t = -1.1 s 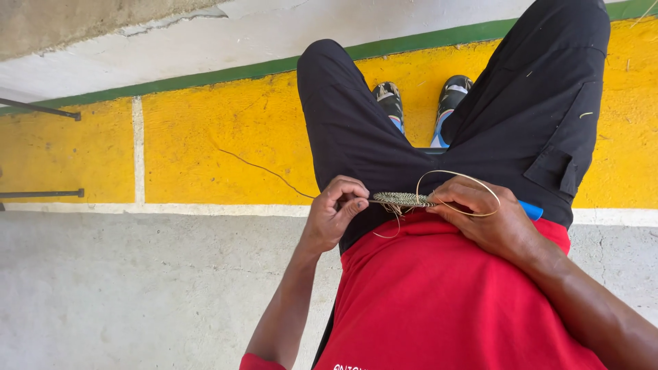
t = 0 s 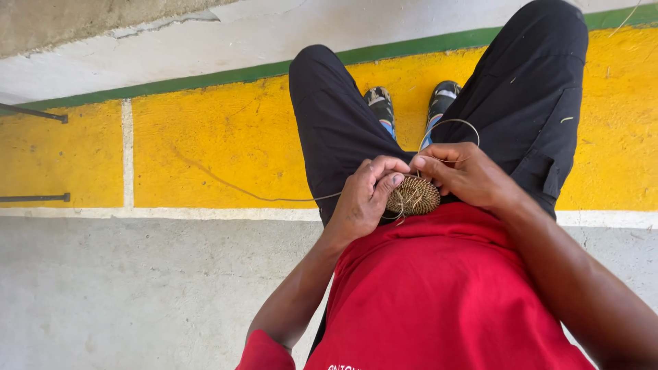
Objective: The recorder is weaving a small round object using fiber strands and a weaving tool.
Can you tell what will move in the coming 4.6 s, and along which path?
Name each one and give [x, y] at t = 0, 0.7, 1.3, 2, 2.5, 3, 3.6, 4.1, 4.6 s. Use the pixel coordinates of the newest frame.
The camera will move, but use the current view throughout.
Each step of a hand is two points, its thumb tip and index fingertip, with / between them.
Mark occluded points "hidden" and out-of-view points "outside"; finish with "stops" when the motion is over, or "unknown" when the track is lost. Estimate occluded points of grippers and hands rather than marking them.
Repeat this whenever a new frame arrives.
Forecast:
awl with blue and wooden handle: [482, 205] [482, 205] [482, 205] [482, 205] [482, 205] [482, 205] [482, 205] [482, 205] [451, 219]
pale fiber weaving strand: [459, 120] [479, 123] [449, 137] [438, 154] [416, 173] [412, 195] [419, 167] [419, 130] [384, 134]
right hand: [424, 161]/[415, 171] [538, 163]/[520, 145] [422, 185]/[422, 175] [416, 179]/[418, 170] [425, 166]/[420, 165] [417, 177]/[412, 177] [418, 146]/[427, 155] [430, 87]/[453, 99] [454, 209]/[463, 183]

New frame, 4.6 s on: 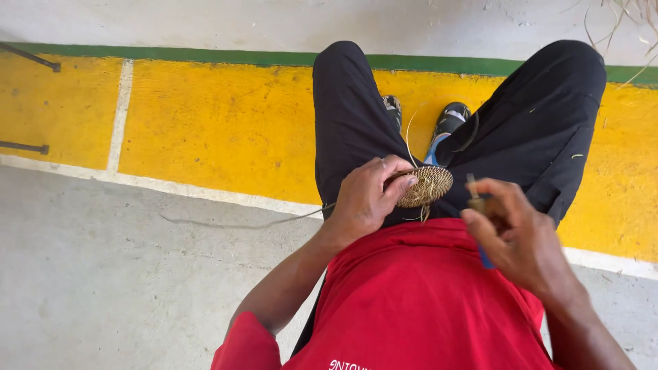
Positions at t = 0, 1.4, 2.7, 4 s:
small round woven disc: [423, 186] [410, 185] [419, 198] [420, 202]
pale fiber weaving strand: [409, 128] [463, 134] [480, 114] [441, 185]
left hand: [414, 177]/[411, 170] [408, 170]/[402, 162] [422, 177]/[433, 173] [418, 182]/[431, 175]
right hand: [466, 214]/[477, 189] [461, 224]/[468, 201] [455, 176]/[461, 163] [448, 175]/[442, 165]

